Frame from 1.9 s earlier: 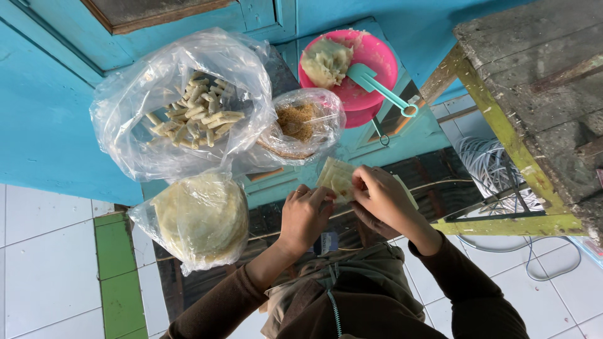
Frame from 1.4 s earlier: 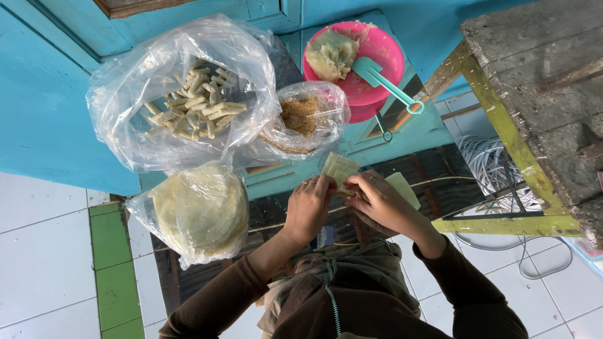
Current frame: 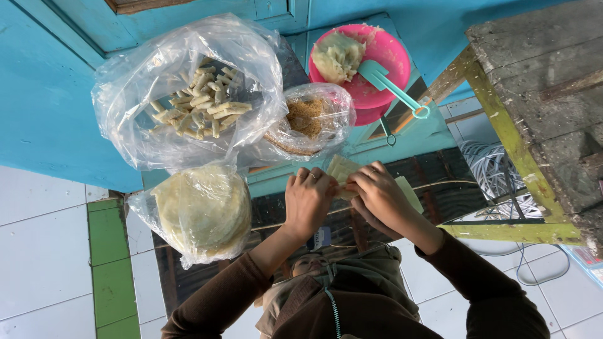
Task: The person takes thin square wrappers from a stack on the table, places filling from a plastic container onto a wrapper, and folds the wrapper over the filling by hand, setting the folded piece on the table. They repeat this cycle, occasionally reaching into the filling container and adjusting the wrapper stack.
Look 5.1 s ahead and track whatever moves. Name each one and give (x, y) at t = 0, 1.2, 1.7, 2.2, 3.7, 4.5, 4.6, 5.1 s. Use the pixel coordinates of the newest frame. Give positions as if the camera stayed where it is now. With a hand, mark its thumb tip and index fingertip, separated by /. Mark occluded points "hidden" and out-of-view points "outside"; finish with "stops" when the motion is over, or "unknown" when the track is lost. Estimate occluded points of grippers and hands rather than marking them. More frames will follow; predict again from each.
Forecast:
clear plastic spoon: (330, 116) (330, 116) (330, 116) hidden (361, 180) (342, 127) (326, 112) (329, 115)
thin pale pastry wrapper: (345, 187) (342, 168) (335, 134) hidden hidden hidden hidden hidden
thin pale pastry wrapper: (343, 171) (343, 171) (343, 171) (343, 171) (343, 184) stops
left hand: (334, 188)/(332, 185) (331, 191)/(320, 182) (334, 188)/(326, 185) (330, 186)/(327, 178) (333, 192)/(323, 173) (339, 196)/(327, 171) (339, 195)/(326, 171) (338, 201)/(332, 180)
right hand: (355, 190)/(353, 184) (356, 179)/(346, 164) (349, 136)/(353, 135) (312, 103)/(317, 98) (380, 181)/(377, 174) (363, 138)/(360, 132) (342, 120)/(341, 110) (362, 185)/(374, 177)

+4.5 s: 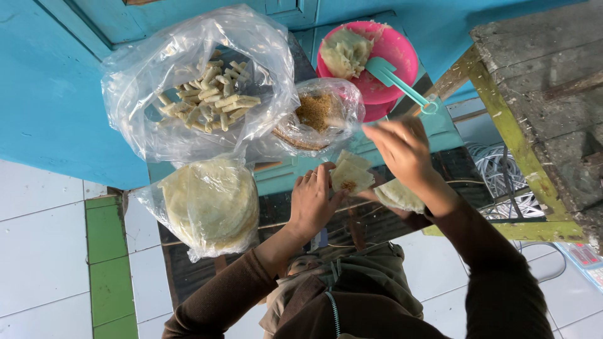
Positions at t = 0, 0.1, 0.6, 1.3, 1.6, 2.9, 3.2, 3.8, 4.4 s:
clear plastic spoon: (350, 123) (334, 108) stops
thin pale pastry wrapper: (351, 177) (352, 177) (354, 177) (351, 176) (348, 177) (347, 190) (348, 189) (346, 192) (345, 198)
left hand: (344, 192)/(333, 167) (344, 192)/(332, 167) (343, 197)/(338, 176) (339, 194)/(341, 189) (341, 194)/(341, 190) (338, 195)/(335, 193) (340, 196)/(336, 192) (343, 194)/(334, 189) (342, 199)/(333, 195)
right hand: (370, 134)/(368, 128) (350, 116)/(350, 106) (368, 182)/(379, 174) (365, 187)/(367, 168) (364, 187)/(363, 169) (357, 195)/(358, 190) (354, 201)/(355, 194) (354, 195)/(356, 190) (352, 199)/(355, 195)

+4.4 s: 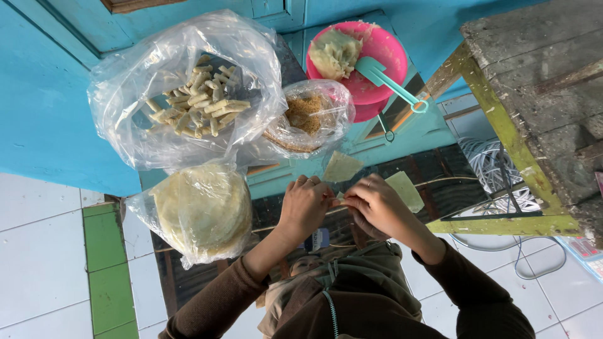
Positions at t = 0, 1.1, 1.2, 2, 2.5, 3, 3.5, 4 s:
clear plastic spoon: (327, 112) hidden hidden (320, 116) (342, 124) (362, 166) (364, 165) (354, 138)
thin pale pastry wrapper: (339, 199) (227, 107) (214, 108) hidden hidden hidden hidden hidden
left hand: (337, 199)/(328, 196) (334, 170)/(317, 155) (332, 167)/(320, 160) (335, 173)/(326, 163) (337, 178)/(324, 164) (344, 178)/(323, 161) (342, 179)/(323, 161) (336, 183)/(323, 162)
right hand: (347, 200)/(350, 195) (243, 120)/(243, 109) (249, 121)/(238, 98) (321, 113)/(319, 104) (366, 123)/(363, 116) (385, 164)/(383, 157) (389, 162)/(386, 154) (383, 138)/(380, 130)

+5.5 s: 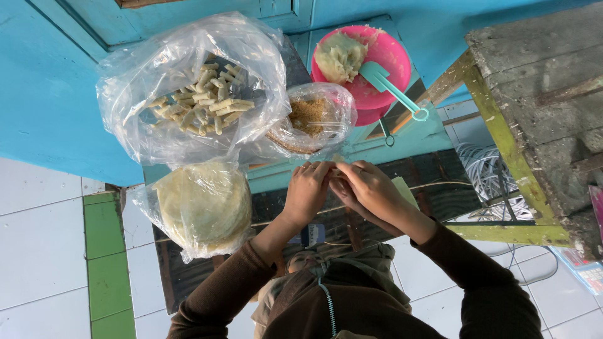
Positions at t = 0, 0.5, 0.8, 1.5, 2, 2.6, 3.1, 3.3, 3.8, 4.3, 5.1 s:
thin pale pastry wrapper: (335, 163) (337, 164) (337, 164) (336, 163) (335, 162) (330, 152) (289, 168) (232, 109) hidden hidden hidden
small stack of cut wrappers: (402, 194) (402, 194) (402, 194) (402, 194) (402, 194) (402, 194) (402, 194) (402, 194) (389, 195) (379, 202) (306, 196)
left hand: (330, 174)/(332, 169) (334, 173)/(328, 170) (332, 173)/(329, 170) (333, 170)/(329, 168) (329, 162)/(325, 164) (326, 147)/(319, 141) (291, 207)/(284, 199) (302, 218)/(296, 211) (351, 222)/(346, 214) (330, 211)/(318, 193) (296, 201)/(298, 194)
right hand: (342, 185)/(338, 165) (339, 169)/(349, 153) (346, 173)/(344, 167) (345, 173)/(346, 168) (342, 161)/(342, 157) (341, 155)/(332, 145) (308, 163)/(306, 161) (265, 126)/(251, 115) (396, 190)/(408, 180) (375, 200)/(389, 174) (314, 212)/(314, 199)

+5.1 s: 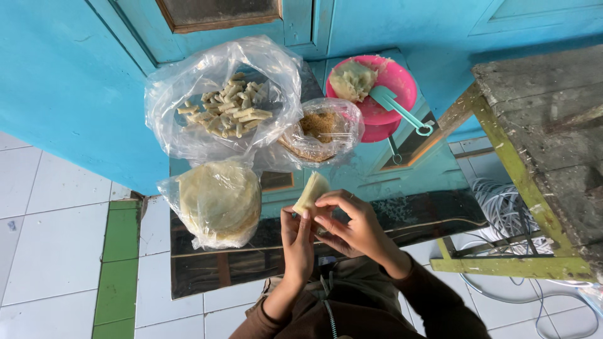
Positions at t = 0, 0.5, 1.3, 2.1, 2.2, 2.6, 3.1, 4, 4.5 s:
small stack of cut wrappers: (312, 194) (316, 202) (311, 218) (320, 211) (320, 210) (327, 221) (328, 221) (323, 217) (325, 217)
left hand: (304, 209)/(307, 203) (318, 216)/(320, 211) (304, 217)/(305, 217) (325, 225)/(325, 219) (321, 224)/(323, 219) (318, 222)/(320, 217) (332, 232)/(323, 218) (327, 230)/(317, 220) (332, 230)/(318, 216)
right hand: (320, 217)/(321, 204) (329, 221)/(329, 207) (351, 171)/(354, 158) (336, 228)/(336, 216) (337, 228)/(337, 220) (344, 216)/(341, 217) (340, 224)/(336, 219) (337, 230)/(336, 223) (341, 225)/(337, 223)

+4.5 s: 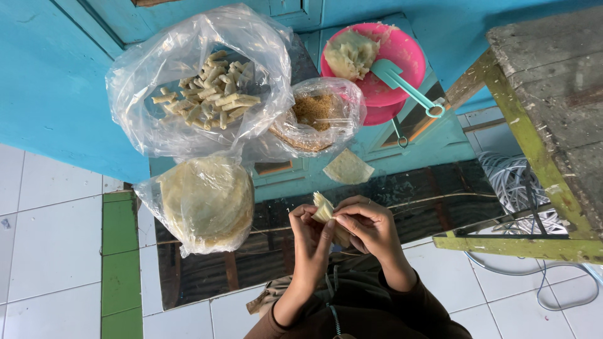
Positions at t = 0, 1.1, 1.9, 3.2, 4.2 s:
small stack of cut wrappers: (325, 211) (322, 220) (310, 229) (318, 224) (317, 223)
thin pale pastry wrapper: hidden (348, 215) (383, 163) (351, 173) (351, 173)
thin pale pastry wrapper: hidden hidden hidden (338, 200) (348, 190)
left hand: (333, 223)/(317, 208) (311, 225)/(296, 214) (295, 228)/(288, 212) (311, 223)/(298, 213) (305, 222)/(293, 214)
right hand: (342, 217)/(338, 215) (355, 204)/(357, 189) (385, 159)/(389, 143) (345, 198)/(343, 191) (357, 180)/(364, 160)

